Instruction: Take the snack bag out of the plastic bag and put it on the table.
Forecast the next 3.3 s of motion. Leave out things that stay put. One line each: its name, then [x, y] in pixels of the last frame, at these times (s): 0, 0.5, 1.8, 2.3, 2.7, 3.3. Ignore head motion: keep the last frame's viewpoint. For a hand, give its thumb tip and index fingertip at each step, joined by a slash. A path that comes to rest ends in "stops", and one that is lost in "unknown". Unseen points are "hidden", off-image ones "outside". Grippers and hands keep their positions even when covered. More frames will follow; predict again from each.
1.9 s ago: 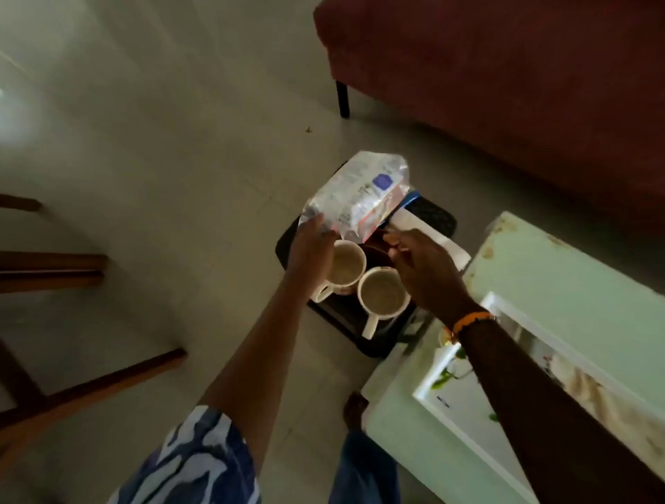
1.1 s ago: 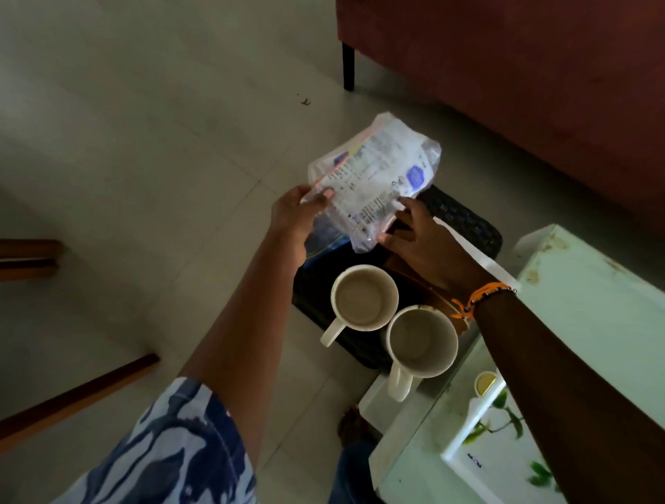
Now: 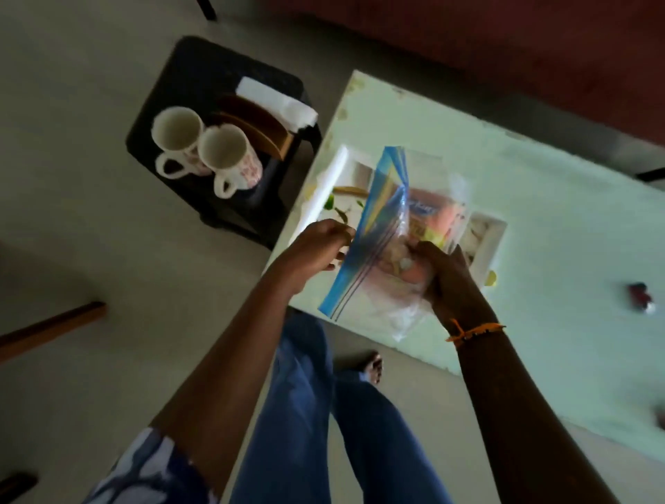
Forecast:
clear zip bag with blue seal: [397, 239] [379, 277] [312, 281] [359, 265] [379, 267] [354, 279]
orange Kurkure snack packet: hidden hidden hidden [471, 284] [484, 299] [456, 306]
left hand: [356, 231]/[360, 233] [389, 279]/[379, 273] [281, 285]/[268, 278] [385, 282]/[381, 272] [409, 283]/[403, 277] [351, 298]/[348, 288]
right hand: [409, 240]/[410, 226] [396, 261]/[379, 263] [286, 273]/[282, 281] [491, 279]/[517, 302] [490, 318]/[516, 319] [430, 294]/[427, 280]

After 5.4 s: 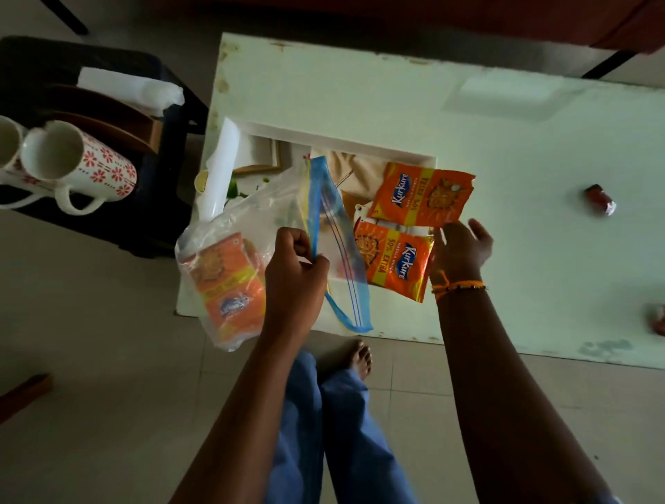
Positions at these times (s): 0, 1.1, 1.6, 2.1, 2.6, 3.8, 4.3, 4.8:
clear zip bag with blue seal: [272, 239] [205, 264] [148, 312] [174, 289] [215, 266] [176, 268] [156, 274] [204, 263]
orange Kurkure snack packet: hidden hidden hidden hidden [370, 190] [350, 153] stops
orange Kurkure snack packet: hidden hidden hidden hidden [184, 305] [204, 290] [169, 281] [315, 235]
left hand: [322, 254]/[313, 241] [204, 287]/[192, 279] [123, 333]/[94, 328] [203, 303]/[181, 285] [248, 251]/[234, 232] [142, 291]/[121, 282] [152, 300]/[141, 290] [227, 270]/[219, 258]
right hand: [446, 224]/[463, 219] [234, 280]/[215, 272] [192, 329]/[191, 306] [218, 278]/[218, 286] [373, 183]/[364, 168] [209, 298]/[192, 281] [184, 278]/[184, 275] [303, 223]/[300, 198]

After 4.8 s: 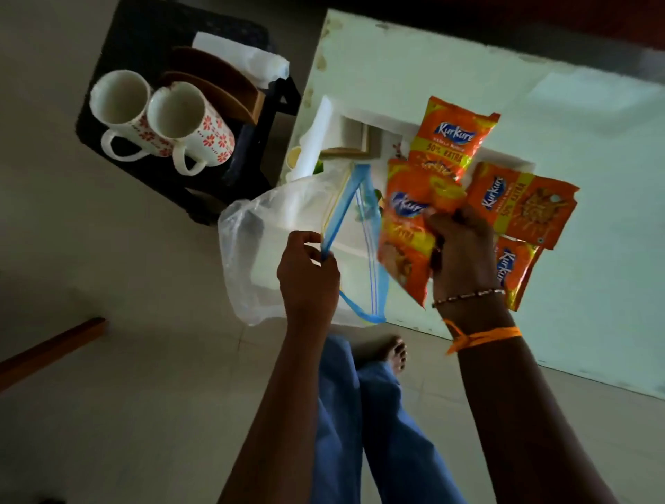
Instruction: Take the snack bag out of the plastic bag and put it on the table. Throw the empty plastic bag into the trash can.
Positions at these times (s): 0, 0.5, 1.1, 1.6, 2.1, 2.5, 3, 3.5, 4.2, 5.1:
clear zip bag with blue seal: [303, 239] [308, 233] [278, 262] [342, 250] [494, 277] [564, 287] [608, 290] outside outside outside
orange Kurkure snack packet: [416, 227] [423, 250] [401, 247] stops
left hand: [324, 249]/[317, 236] [320, 251]/[311, 233] [304, 272]/[292, 252] [365, 255]/[327, 236] [420, 229]/[385, 217] [468, 234]/[477, 225] [529, 248]/[548, 210] outside outside outside
right hand: [418, 214]/[420, 188] [395, 262]/[399, 249] [362, 261]/[367, 264] [362, 334]/[373, 307] [573, 240]/[564, 249] [606, 315]/[660, 312] [611, 334]/[656, 306] outside outside outside

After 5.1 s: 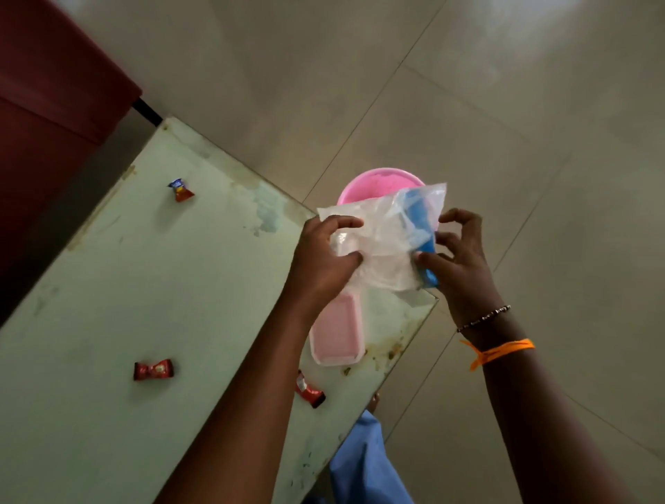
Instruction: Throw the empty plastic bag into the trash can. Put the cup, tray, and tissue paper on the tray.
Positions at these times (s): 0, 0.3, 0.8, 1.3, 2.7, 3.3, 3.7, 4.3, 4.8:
clear zip bag with blue seal: [387, 237] [410, 206] [379, 215] [348, 259] hidden hidden hidden hidden hidden
left hand: [364, 252]/[368, 218] [362, 215]/[374, 206] [342, 215]/[356, 203] [224, 303]/[231, 291] outside outside outside outside outside
right hand: [416, 256]/[439, 220] [440, 222]/[432, 203] [391, 207]/[389, 206] [263, 282]/[248, 279] outside outside outside outside outside

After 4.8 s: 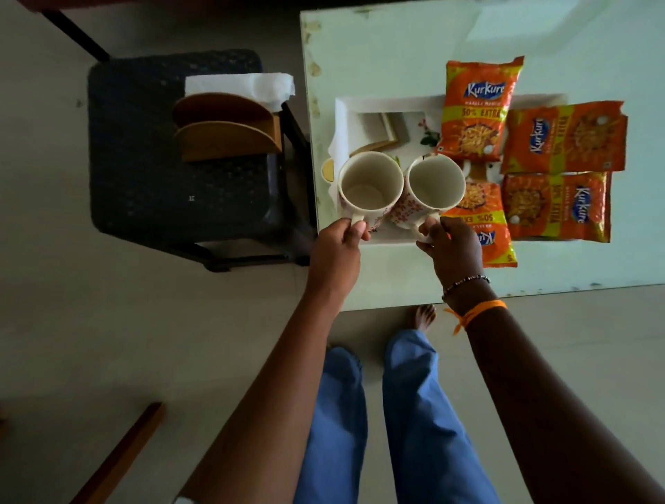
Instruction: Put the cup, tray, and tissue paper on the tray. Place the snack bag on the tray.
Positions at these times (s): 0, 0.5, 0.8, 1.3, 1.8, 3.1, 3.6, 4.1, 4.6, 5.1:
white mug with red flowers: [370, 187] [382, 198] [383, 199] stops
chipped white mug with red flowers: [430, 189] [441, 196] [444, 194] stops
brown wooden napkin holder: [226, 128] [226, 128] [226, 128] [226, 128] [258, 130] [390, 157] [403, 152] stops
folded white tissue paper: [240, 88] [240, 88] [240, 88] [240, 88] [240, 88] [240, 88] [241, 95] [320, 100] [404, 159] [412, 158]
left hand: [358, 220]/[367, 240] [370, 232]/[379, 247] [373, 228]/[371, 234] [247, 184]/[251, 173] [252, 184]/[260, 172] [319, 154]/[326, 152] [221, 127]/[234, 122] [269, 96]/[257, 91] [357, 152]/[361, 147] [372, 126]/[375, 128]
right hand: [427, 215]/[416, 228] [431, 231]/[429, 241] [438, 227]/[454, 230] [281, 132]/[278, 113] [285, 139]/[287, 98] [376, 122]/[378, 117] [264, 83]/[296, 74] [350, 74]/[375, 52] [446, 142]/[449, 141] [474, 140]/[472, 129]

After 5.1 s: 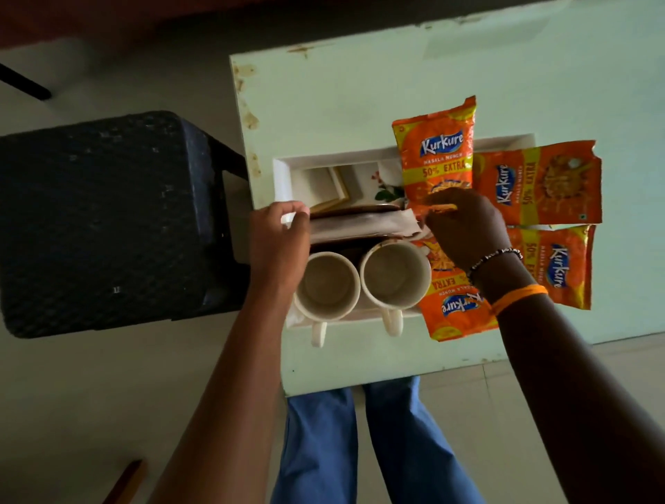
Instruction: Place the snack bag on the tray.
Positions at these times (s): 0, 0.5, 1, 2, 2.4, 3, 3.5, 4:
orange Kurkure snack packet: [545, 265] [545, 265] [545, 265] [554, 253] [546, 253] [543, 249] [616, 206] outside
orange Kurkure snack packet: [536, 184] [536, 184] [538, 170] [546, 173] [546, 173] [544, 175] [616, 127] outside
orange Kurkure snack packet: [437, 158] [442, 141] [445, 145] [449, 149] [449, 149] [448, 153] [521, 105] [637, 30]
orange Kurkure snack packet: [455, 294] [455, 294] [455, 294] [452, 276] [452, 280] [454, 281] [526, 243] [638, 171]
white mug with red flowers: [326, 286] [326, 286] [326, 286] [326, 286] [326, 286] [328, 290] [416, 241] [573, 161]
chipped white mug with red flowers: [395, 274] [395, 274] [395, 274] [395, 274] [395, 274] [397, 278] [482, 226] [624, 145]
brown wooden napkin holder: [359, 225] [359, 225] [359, 225] [359, 225] [359, 225] [359, 228] [436, 180] [568, 109]
folded white tissue paper: [362, 225] [342, 228] [342, 228] [342, 228] [342, 228] [361, 224] [436, 179] [564, 110]
white printed serving tray: [410, 231] [410, 231] [410, 231] [410, 231] [410, 231] [414, 234] [489, 196] [602, 124]
left hand: [306, 206]/[312, 204] [421, 175]/[435, 173] [476, 210]/[466, 181] [494, 313]/[498, 249] [398, 372]/[406, 363] [303, 325]/[291, 297] [364, 292]/[361, 271] [486, 236]/[473, 212]
right hand: [427, 209]/[425, 192] [426, 185]/[440, 140] [497, 192]/[490, 159] [506, 272]/[500, 237] [535, 323]/[551, 310] [531, 302]/[536, 281] [597, 259]/[601, 241] outside

